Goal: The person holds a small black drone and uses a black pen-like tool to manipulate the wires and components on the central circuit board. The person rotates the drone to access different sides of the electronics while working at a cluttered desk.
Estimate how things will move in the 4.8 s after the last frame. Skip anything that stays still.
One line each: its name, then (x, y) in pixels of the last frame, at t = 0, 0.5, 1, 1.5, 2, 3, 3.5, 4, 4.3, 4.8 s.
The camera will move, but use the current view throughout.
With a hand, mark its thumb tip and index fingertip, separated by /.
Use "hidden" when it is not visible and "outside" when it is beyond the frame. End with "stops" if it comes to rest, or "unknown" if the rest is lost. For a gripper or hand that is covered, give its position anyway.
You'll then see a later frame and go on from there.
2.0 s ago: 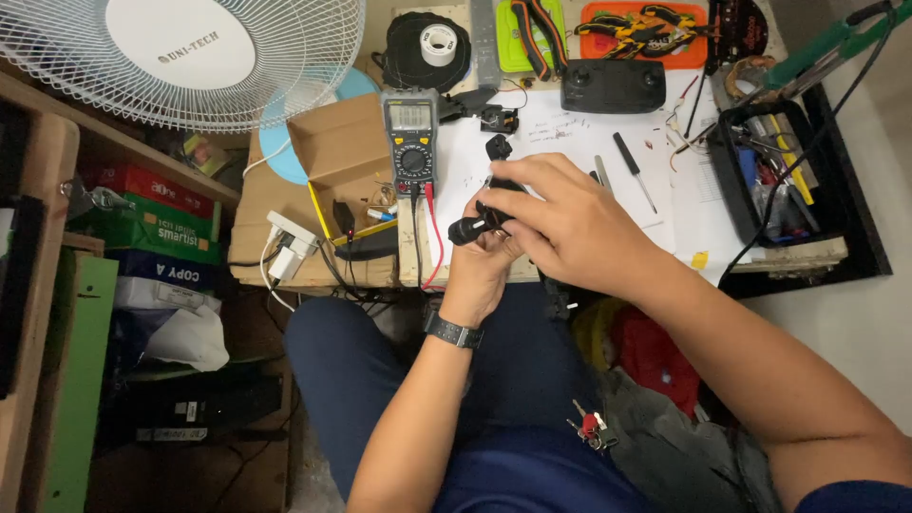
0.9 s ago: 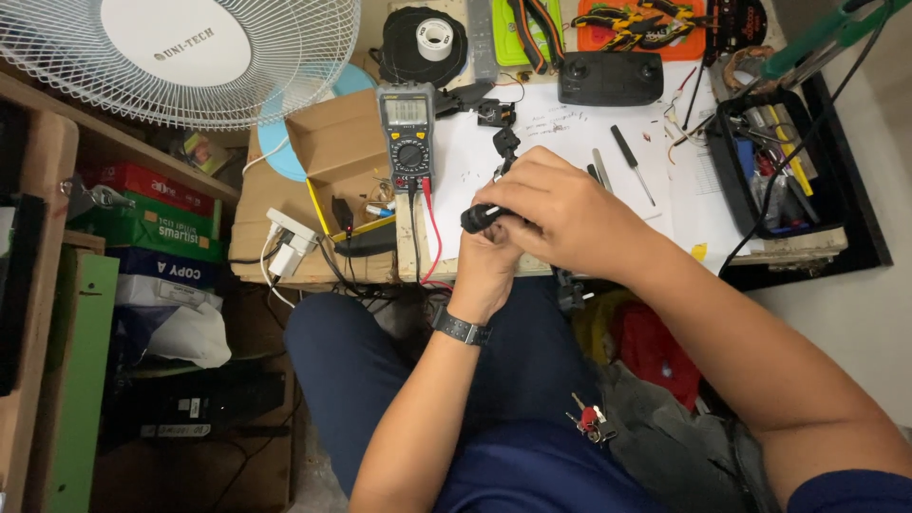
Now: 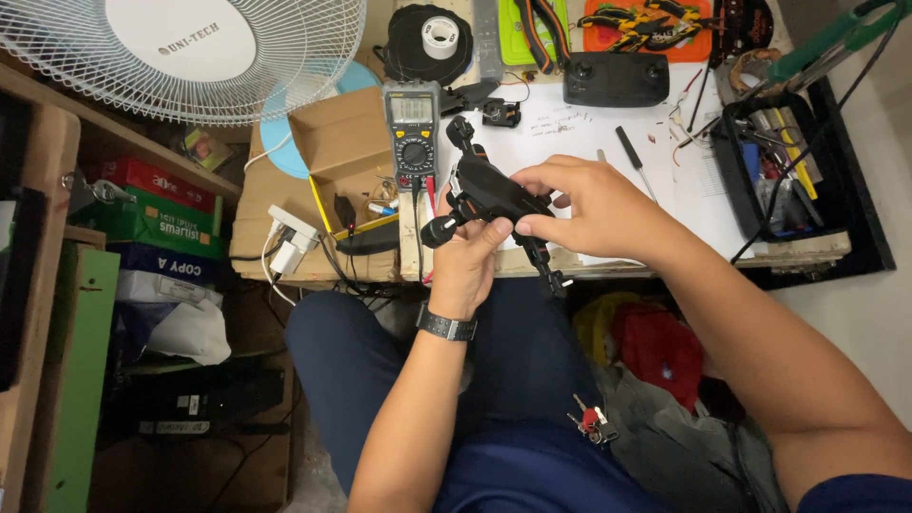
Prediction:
small black drone body with circuit board: (492, 202) (490, 196) (482, 177) (494, 170) (497, 169) (482, 172) (482, 172) (484, 179) (487, 190) (500, 208)
black drone top cover: (500, 190) (502, 182) (494, 162) (510, 157) (515, 159) (501, 156) (513, 143) (563, 93) (620, 43) (630, 68)
left hand: (516, 218)/(470, 168) (513, 218)/(475, 177) (498, 193)/(468, 161) (506, 186)/(481, 158) (510, 187)/(488, 162) (480, 169)/(490, 148) (486, 185)/(484, 155) (493, 203)/(489, 165) (489, 211)/(494, 176) (502, 228)/(507, 198)
right hand: (522, 227)/(515, 184) (524, 220)/(519, 180) (549, 235)/(529, 236) (546, 241)/(527, 234) (543, 240)/(519, 248) (567, 210)/(538, 185) (566, 193)/(550, 161) (590, 161)/(588, 119) (644, 106)/(639, 95) (658, 112)/(685, 83)

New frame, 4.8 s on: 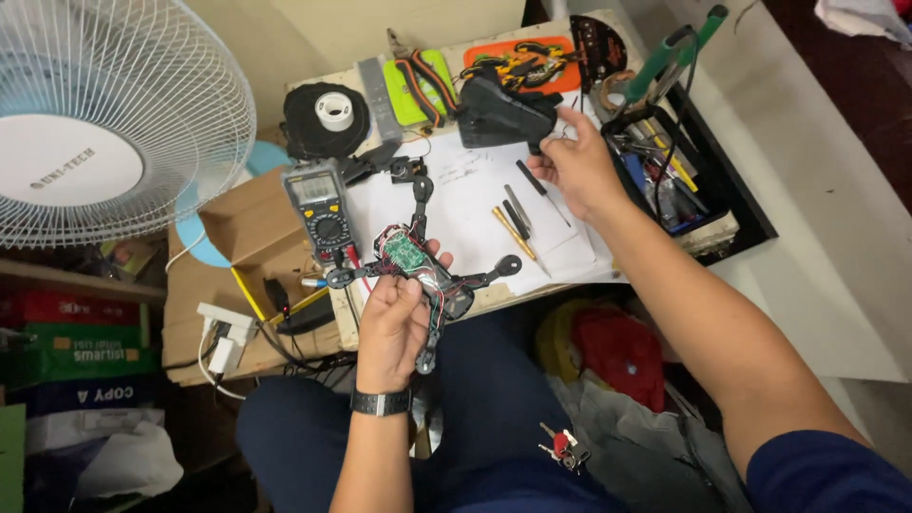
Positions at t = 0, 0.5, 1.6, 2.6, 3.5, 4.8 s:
small black drone body with circuit board: (415, 264) (430, 264) (429, 286) (460, 273) (457, 270) (455, 267)
black pen-like screwdriver: (519, 222) (519, 222) (519, 222) (519, 222) (486, 233) (481, 253)
left hand: (420, 283)/(420, 252) (434, 282)/(434, 255) (424, 302)/(413, 291) (445, 276)/(447, 257) (456, 288)/(447, 260) (464, 283)/(450, 259)
right hand: (544, 142)/(561, 111) (542, 148)/(571, 117) (510, 225)/(506, 224) (525, 221)/(536, 218) (491, 243)/(482, 240) (489, 262)/(483, 267)

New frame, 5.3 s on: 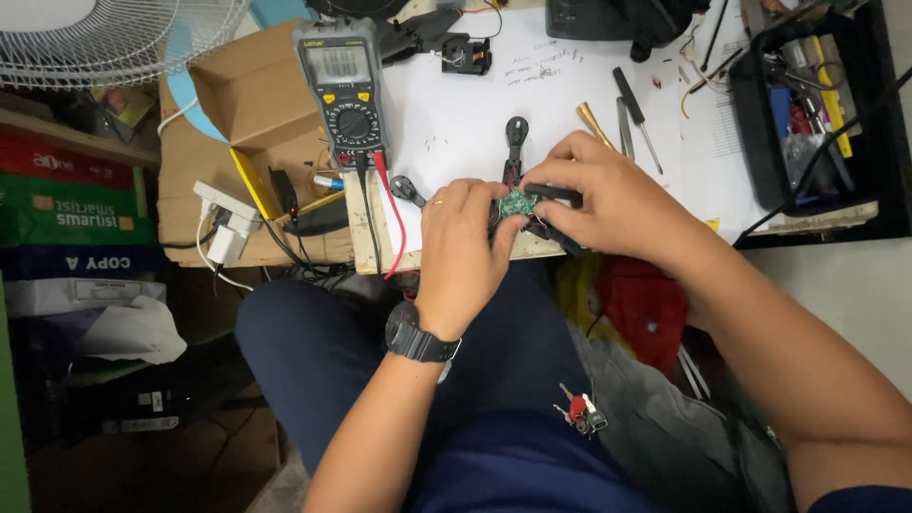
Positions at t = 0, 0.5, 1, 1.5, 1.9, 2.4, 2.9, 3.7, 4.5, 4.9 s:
right hand: (544, 208)/(526, 190) (541, 211)/(522, 189) (537, 209)/(519, 187) (541, 210)/(519, 188) (537, 210)/(512, 190) (537, 208)/(515, 186) (536, 206)/(515, 185) (531, 193)/(518, 184) stops

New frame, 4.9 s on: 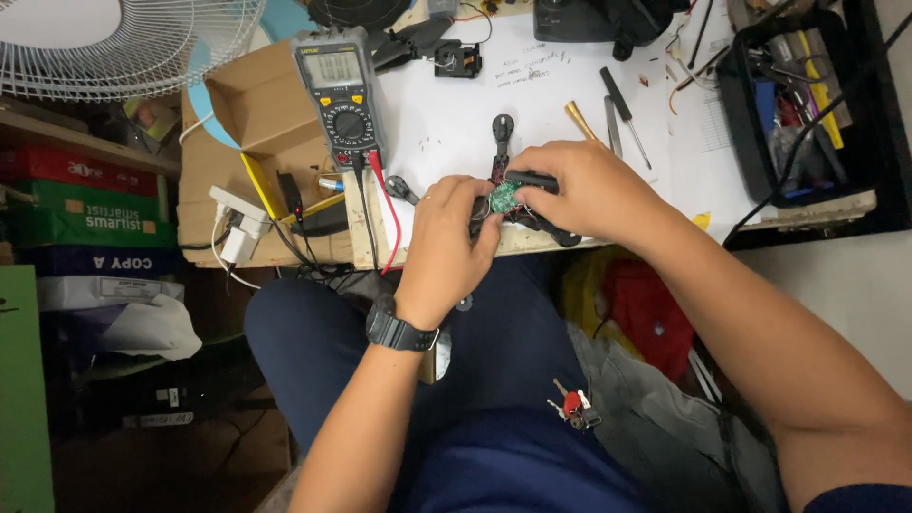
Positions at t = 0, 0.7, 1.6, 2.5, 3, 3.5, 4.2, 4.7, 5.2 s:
black pen-like screwdriver: (533, 180) (536, 183) (546, 159) (433, 139) (508, 136) (525, 167) stops
right hand: (523, 193)/(508, 176) (521, 194)/(504, 177) (530, 178)/(520, 150) (446, 141)/(443, 136) (504, 157)/(503, 152) (528, 184)/(523, 174) (528, 178)/(520, 174) (528, 177)/(520, 175) (534, 182)/(522, 178)

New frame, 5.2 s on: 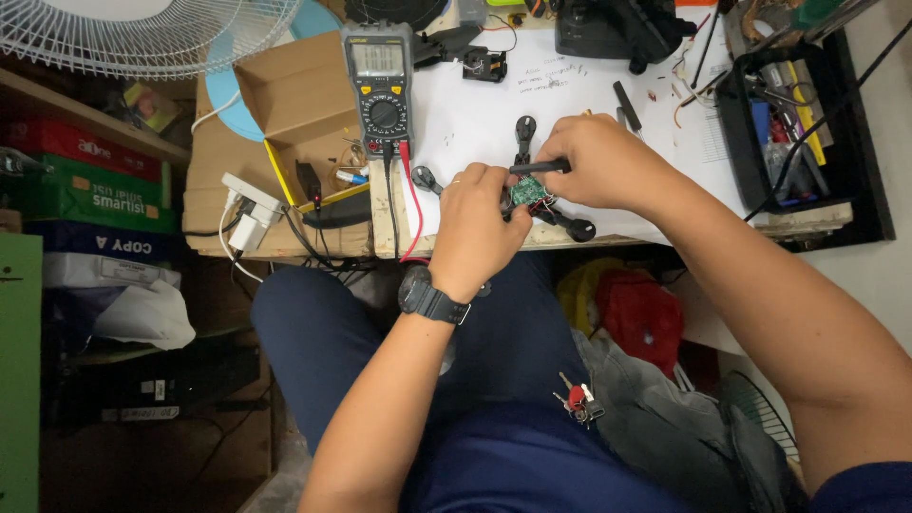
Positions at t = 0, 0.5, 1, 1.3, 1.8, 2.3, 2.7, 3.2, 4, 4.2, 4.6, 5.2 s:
black pen-like screwdriver: (542, 167) (538, 167) (533, 170) (534, 171) (553, 167) (595, 105) (582, 116) (580, 114) (576, 117) (577, 115) (586, 100) (591, 98)
left hand: (519, 210)/(510, 186) (520, 211)/(511, 185) (520, 210)/(510, 184) (527, 203)/(513, 185) (529, 200)/(515, 184) (526, 199)/(515, 186) (527, 198)/(515, 184) (527, 199)/(515, 185) (527, 199)/(515, 185) (528, 199)/(515, 185) (528, 191)/(515, 165) (531, 181)/(530, 179)
right hand: (554, 176)/(542, 173) (552, 177)/(541, 168) (543, 179)/(543, 175) (545, 180)/(544, 177) (556, 176)/(540, 173) (585, 120)/(585, 97) (570, 137)/(570, 115) (569, 135)/(569, 115) (565, 139)/(563, 118) (567, 138)/(567, 118) (568, 123)/(575, 99) (569, 123)/(578, 95)

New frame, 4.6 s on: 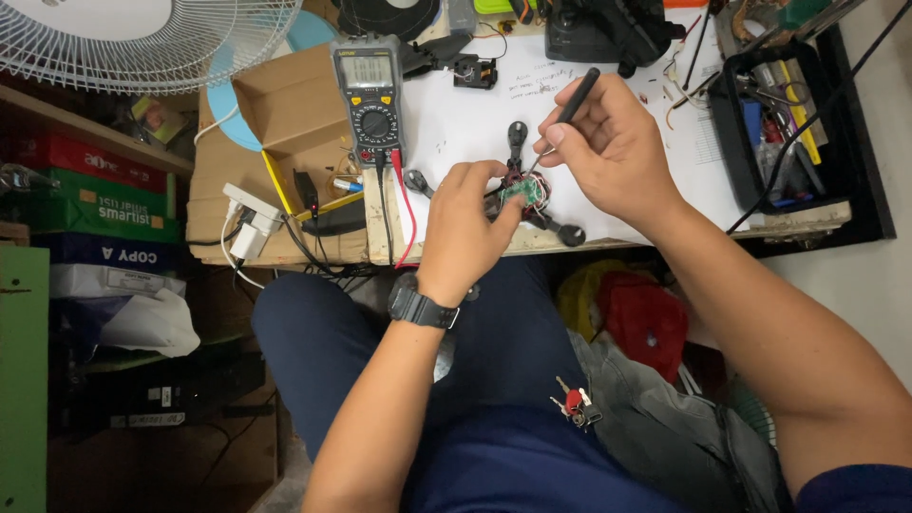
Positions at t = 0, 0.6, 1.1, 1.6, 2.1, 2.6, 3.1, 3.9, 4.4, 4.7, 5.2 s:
black pen-like screwdriver: (570, 107) (573, 105) (577, 105) (569, 118) (568, 114) (581, 114) (560, 139) (554, 143) (548, 147) (557, 145) (544, 156)
left hand: (518, 198)/(505, 172) (520, 187)/(519, 186) (523, 188)/(520, 185) (520, 187)/(517, 186) (531, 185)/(522, 179) (520, 201)/(513, 181) stops
right hand: (553, 130)/(559, 107) (552, 130)/(560, 103) (553, 132)/(562, 106) (556, 145)/(550, 115) (537, 157)/(539, 129) (553, 149)/(555, 125) (542, 166)/(540, 145) (537, 167)/(532, 152) (534, 172)/(533, 141) (532, 176)/(584, 93) (531, 169)/(527, 123)

